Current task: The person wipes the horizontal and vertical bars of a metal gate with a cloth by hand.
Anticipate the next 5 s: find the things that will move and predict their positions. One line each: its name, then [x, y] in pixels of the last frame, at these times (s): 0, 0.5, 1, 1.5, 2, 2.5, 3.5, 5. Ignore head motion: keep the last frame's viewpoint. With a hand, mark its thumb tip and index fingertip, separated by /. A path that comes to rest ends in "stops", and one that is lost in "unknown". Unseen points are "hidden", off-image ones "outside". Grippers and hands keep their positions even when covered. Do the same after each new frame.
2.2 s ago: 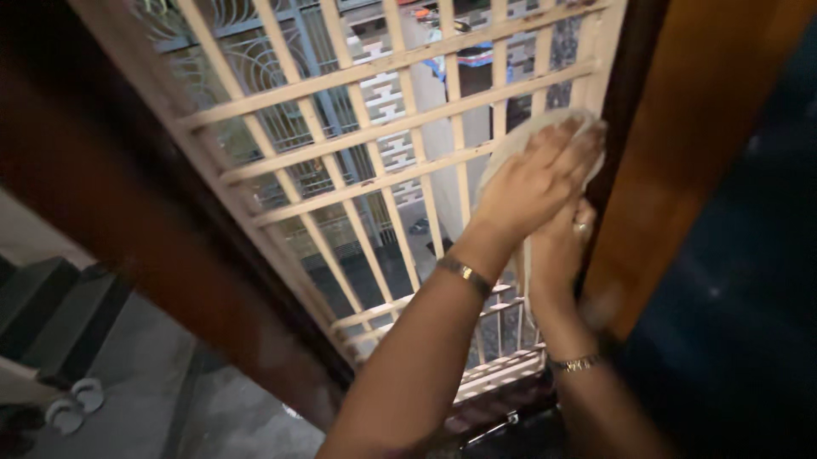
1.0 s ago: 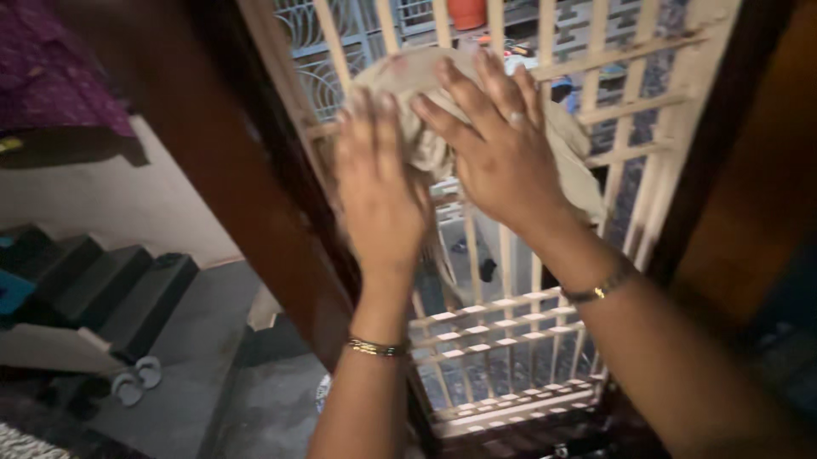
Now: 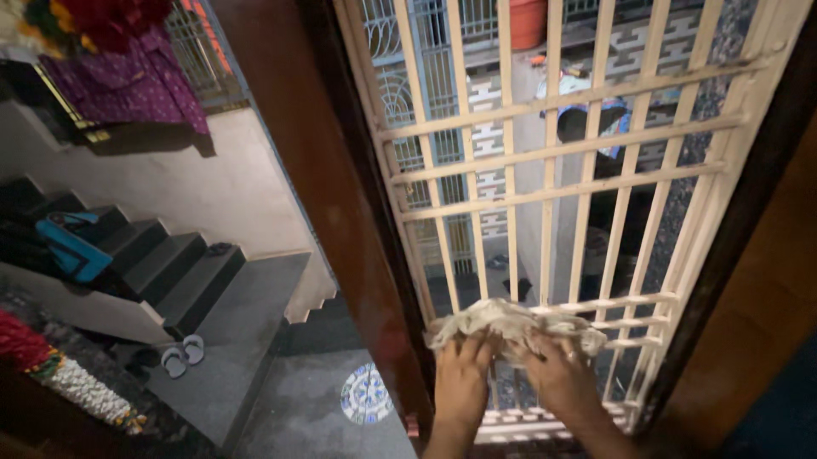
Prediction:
beige cleaning cloth: [508, 328] [534, 407] [562, 280] [502, 217] [639, 170] [575, 216] [525, 211] [674, 194]
left hand: [477, 361]/[492, 335] [501, 356]/[507, 311] [464, 212]/[471, 171] [489, 133]/[476, 73] [517, 162]/[494, 104] [512, 164]/[481, 103] [502, 193]/[459, 120] [519, 178]/[489, 124]
right hand: [527, 360]/[514, 342] [590, 436]/[561, 429] [554, 242]/[566, 219] [483, 160]/[468, 114] [657, 152]/[663, 112] [602, 175]/[597, 127] [530, 265]/[520, 240] [705, 145]/[728, 95]

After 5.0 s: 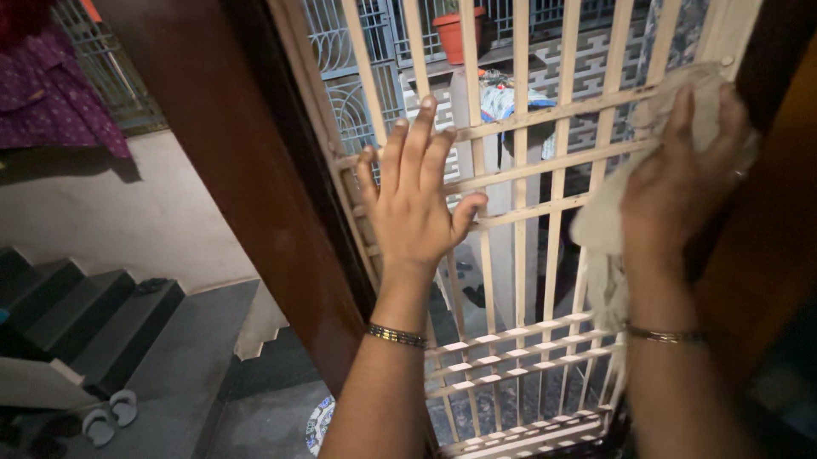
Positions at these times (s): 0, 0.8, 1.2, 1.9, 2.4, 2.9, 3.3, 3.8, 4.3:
beige cleaning cloth: [638, 191] [636, 217] [536, 289] [565, 239] [551, 352] [585, 243] [575, 312] [617, 256] [591, 338]
left hand: [485, 188]/[445, 129] [477, 170]/[459, 118] [477, 174]/[455, 120] [494, 208]/[476, 162] [492, 222]/[486, 182] [488, 219]/[483, 178] [484, 218]/[480, 177] [485, 227]/[479, 182] [591, 375]/[540, 323]
right hand: [664, 140]/[682, 87] [614, 220]/[652, 182] [521, 304]/[539, 263] [537, 233]/[556, 184] [565, 353]/[549, 322] [573, 231]/[603, 180] [586, 325]/[580, 282] [602, 244]/[633, 195] [591, 324]/[604, 281]

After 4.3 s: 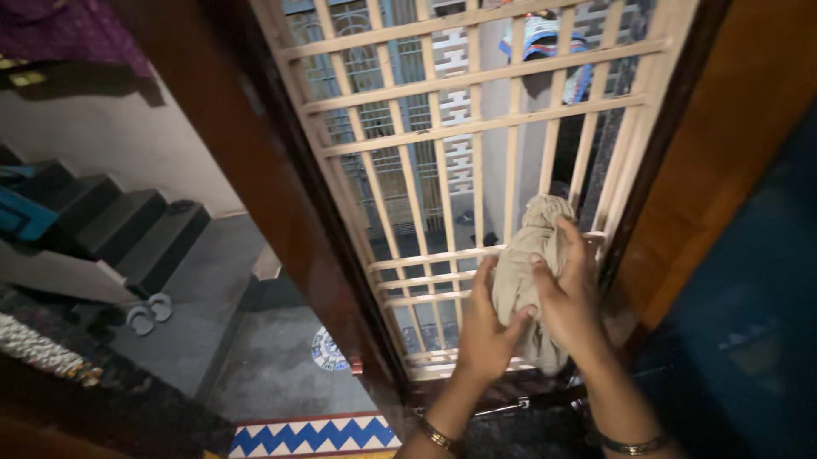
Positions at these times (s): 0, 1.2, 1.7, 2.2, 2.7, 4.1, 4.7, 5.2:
beige cleaning cloth: [534, 274] [417, 186] [418, 203] [397, 269] [371, 235] [458, 261] [516, 177] [492, 266]
left hand: [525, 305]/[489, 257] [402, 212]/[380, 179] [409, 243]/[414, 203] [388, 303]/[385, 259] [371, 266]/[350, 226] [431, 285]/[452, 260] [494, 207]/[510, 174] [478, 286]/[492, 257]
right hand: [538, 263]/[556, 224] [428, 199]/[420, 173] [436, 230]/[424, 211] [427, 283]/[399, 259] [381, 247]/[364, 224] [512, 276]/[474, 256] [541, 201]/[527, 176] [530, 294]/[507, 258]

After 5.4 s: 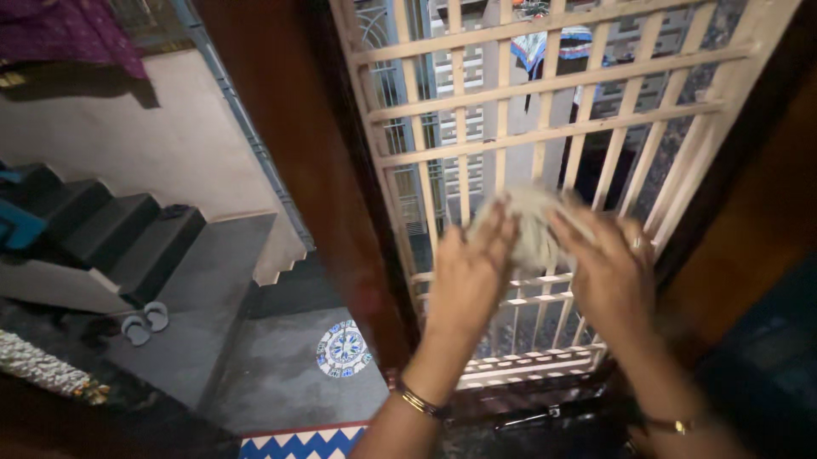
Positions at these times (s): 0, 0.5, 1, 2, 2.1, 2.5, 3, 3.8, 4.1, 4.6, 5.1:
beige cleaning cloth: [534, 229] [446, 62] [455, 125] [471, 261] [469, 280] [482, 329] [487, 165] [554, 273] [574, 148] [552, 245] [606, 175]
left hand: [498, 254]/[511, 210] [417, 124]/[412, 51] [432, 180]/[434, 122] [451, 297]/[459, 261] [438, 302]/[456, 273] [459, 308]/[482, 269] [459, 279]/[441, 225] [517, 175]/[513, 134] [513, 182]/[516, 132] stops
right hand: [584, 246]/[549, 206] [481, 96]/[447, 46] [483, 154]/[464, 112] [501, 306]/[491, 273] [500, 321]/[493, 276] [492, 323]/[510, 271] [493, 175]/[506, 135] [561, 264]/[537, 233] [557, 164]/[561, 114] [540, 253]/[533, 226] [591, 150]/[624, 94]

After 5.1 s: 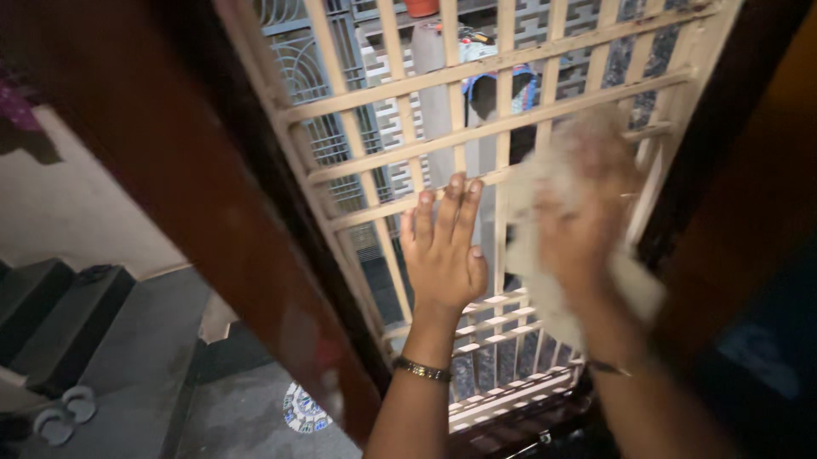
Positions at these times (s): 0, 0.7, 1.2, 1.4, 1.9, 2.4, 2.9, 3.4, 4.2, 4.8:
beige cleaning cloth: [568, 223] [577, 278] [599, 241] [592, 277] [585, 241] [565, 304] [479, 251] [449, 337] [477, 397] [450, 324]
left hand: [474, 239]/[475, 186] [518, 227]/[524, 169] [564, 187]/[582, 132] [566, 190]/[584, 132] [563, 207]/[583, 155] [574, 216]/[594, 162] [404, 393]/[410, 291] [358, 441]/[367, 337] [462, 412]/[405, 362] [411, 409]/[383, 358]
right hand: [548, 197]/[573, 144] [588, 237]/[607, 195] [593, 242]/[612, 205] [586, 290]/[600, 256] [574, 210]/[588, 170] [575, 294]/[569, 251] [441, 248]/[450, 215] [386, 347]/[382, 319] [543, 304]/[533, 289] [445, 322]/[446, 281]

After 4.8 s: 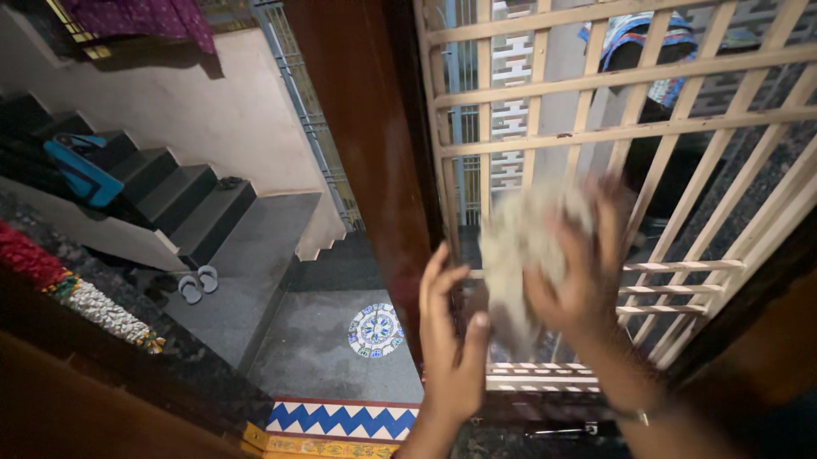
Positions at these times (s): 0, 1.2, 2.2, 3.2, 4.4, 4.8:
beige cleaning cloth: [534, 255] [614, 191] [639, 300] [636, 272] [650, 177] [593, 170]
left hand: [484, 310]/[467, 264] [556, 199]/[584, 159] [610, 258]/[654, 220] [642, 266]/[655, 240] [550, 167]/[531, 103] [549, 161]/[539, 98]
right hand: [527, 254]/[541, 212] [669, 192]/[659, 171] [642, 321]/[691, 276] [660, 270]/[670, 242] [688, 113]/[677, 71] [567, 178]/[595, 148]

